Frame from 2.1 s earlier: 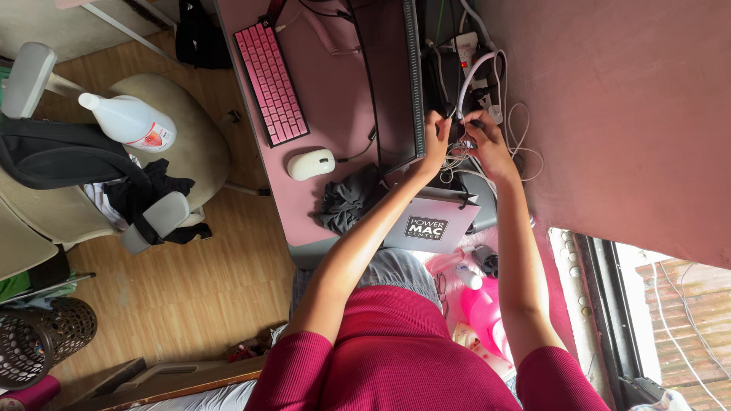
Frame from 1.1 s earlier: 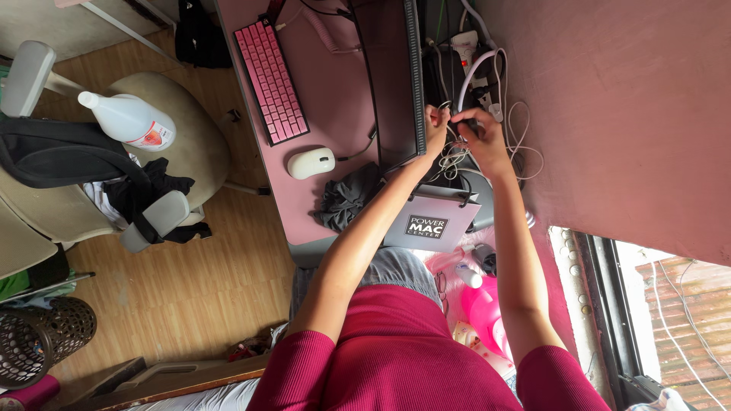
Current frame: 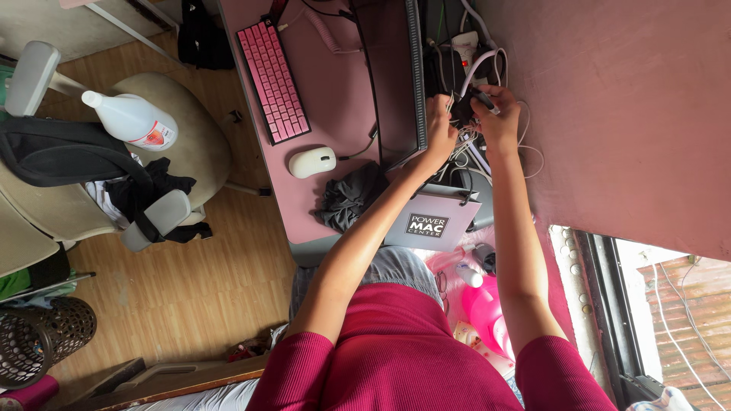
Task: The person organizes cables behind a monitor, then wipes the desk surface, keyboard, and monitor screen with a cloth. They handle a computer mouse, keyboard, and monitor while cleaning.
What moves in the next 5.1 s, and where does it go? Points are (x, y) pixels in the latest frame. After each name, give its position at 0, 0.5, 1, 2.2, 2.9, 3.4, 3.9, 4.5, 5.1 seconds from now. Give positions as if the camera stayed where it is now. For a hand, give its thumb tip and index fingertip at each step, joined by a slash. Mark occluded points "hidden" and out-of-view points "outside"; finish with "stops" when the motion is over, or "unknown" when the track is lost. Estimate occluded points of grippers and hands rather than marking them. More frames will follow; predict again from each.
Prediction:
black webcam: (471, 106) (467, 98) (470, 93) (462, 81) (456, 97) (456, 95) (454, 95) (455, 96) (457, 112)
tangled white cable: (461, 139) (457, 136) (458, 132) (481, 117) (471, 130) (471, 122) (466, 126) (469, 134) (467, 154)
left hand: (450, 128)/(451, 104) (456, 101)/(439, 89) (459, 106)/(425, 95) (472, 91)/(447, 72) (459, 106)/(451, 108) (461, 105)/(451, 105) (456, 103)/(449, 108) (456, 106)/(461, 122) (452, 122)/(459, 134)
right hand: (473, 100)/(480, 90) (477, 100)/(479, 93) (462, 131)/(478, 92) (496, 126)/(489, 137) (488, 157)/(501, 145) (454, 167)/(459, 166) (476, 156)/(472, 156) (512, 143)/(501, 153) (493, 182)/(490, 184)

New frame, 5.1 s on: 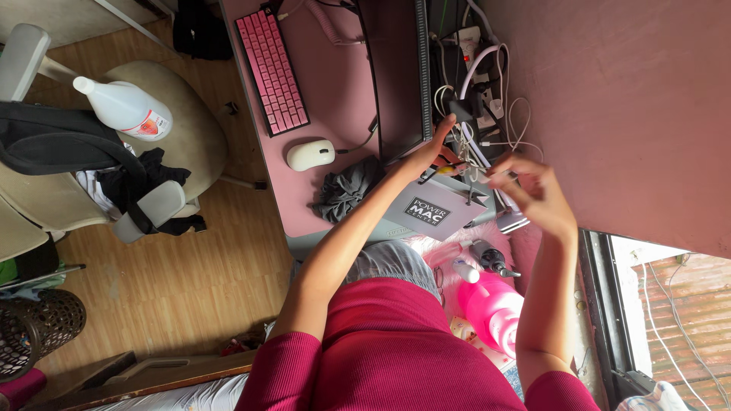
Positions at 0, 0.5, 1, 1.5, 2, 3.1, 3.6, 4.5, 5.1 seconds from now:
black webcam: (457, 108) (462, 102) (458, 105) (452, 106) (442, 115) (438, 106) (438, 102) (446, 102) (447, 102)
tangled white cable: (466, 151) (466, 142) (462, 137) (463, 138) (455, 147) (474, 137) (468, 139) (471, 139) (457, 139)
left hand: (451, 118)/(458, 132) (467, 117)/(453, 95) (454, 112)/(459, 129) (442, 112)/(457, 128) (433, 119)/(449, 132) (429, 115)/(452, 121) (428, 110)/(446, 118) (437, 110)/(443, 120) (437, 105)/(447, 118)
right hand: (492, 177)/(489, 180) (457, 170)/(475, 174) (459, 167)/(461, 172) (457, 168)/(475, 156) (464, 175)/(466, 159) (499, 141)/(501, 125) (483, 172)/(484, 160) (513, 139)/(512, 137) (472, 161)/(481, 158)

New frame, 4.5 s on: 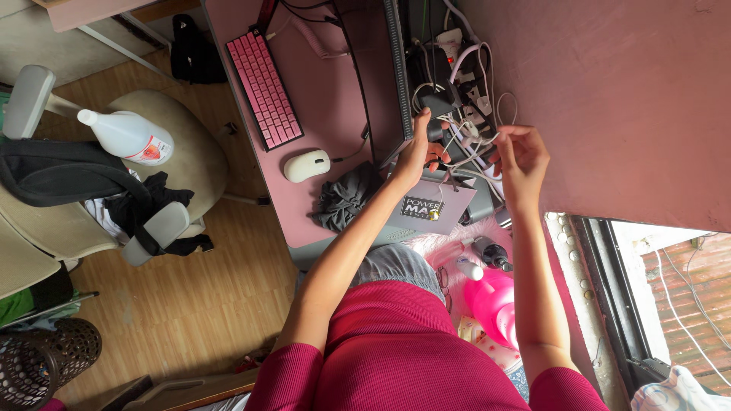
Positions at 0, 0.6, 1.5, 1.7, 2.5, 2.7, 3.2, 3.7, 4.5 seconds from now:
black webcam: (434, 103) (434, 102) (431, 98) (432, 97) (444, 97) (441, 102) (445, 98) (439, 89) (459, 85)
tangled white cable: (461, 137) (448, 138) (461, 143) (457, 142) (454, 133) (456, 127) (479, 102) (476, 113) (473, 81)
left hand: (425, 112)/(433, 120) (425, 107)/(436, 118) (421, 106)/(436, 114) (424, 105)/(443, 116) (434, 107)/(428, 110) (436, 116)/(445, 125) (438, 110)/(432, 121) (456, 107)/(436, 93) (480, 109)/(437, 73)
right hand: (503, 134)/(502, 132) (464, 159)/(473, 155) (562, 152)/(564, 144) (545, 179)/(538, 172) (450, 161)/(451, 153) (462, 145)/(460, 145) (493, 97)/(490, 87) (491, 120)/(492, 121) (486, 91)/(475, 98)

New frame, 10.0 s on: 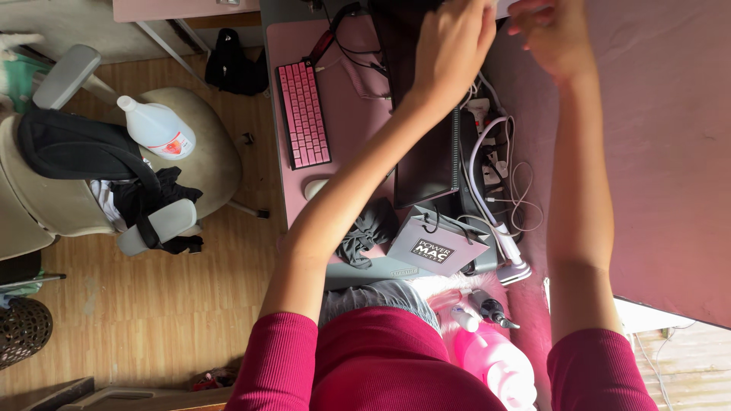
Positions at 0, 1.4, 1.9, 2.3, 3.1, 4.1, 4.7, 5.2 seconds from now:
tangled white cable: hidden hidden (459, 29) (459, 31) (472, 40) (403, 56) (422, 42) (427, 30)

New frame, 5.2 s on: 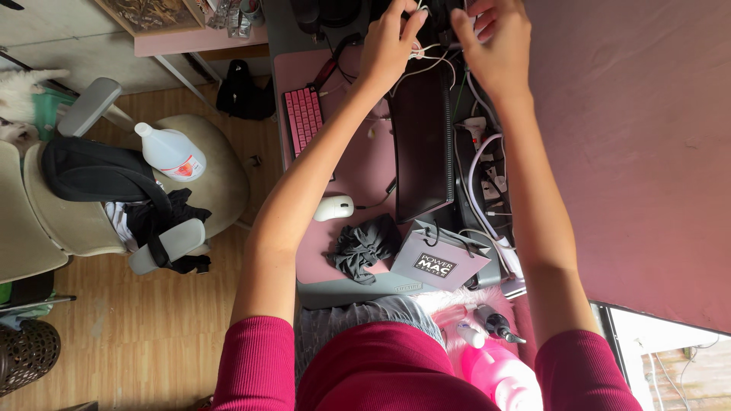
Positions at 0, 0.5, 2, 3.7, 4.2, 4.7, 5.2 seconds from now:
black webcam: (445, 18) (461, 17) (479, 31) (436, 21) (442, 23) (452, 25) (449, 29)
tangled white cable: (425, 55) (431, 51) (439, 60) (420, 62) (426, 59) (425, 63) (426, 66)
left hand: (424, 14)/(418, 9) (426, 3)/(423, 33) (425, 67)/(448, 72) (416, 16)/(416, 4) (421, 18)/(415, 17) (430, 16)/(391, 24) (431, 24)/(417, 23)
right hand: (459, 18)/(474, 13) outside/(494, 3) outside/(514, 9) unknown

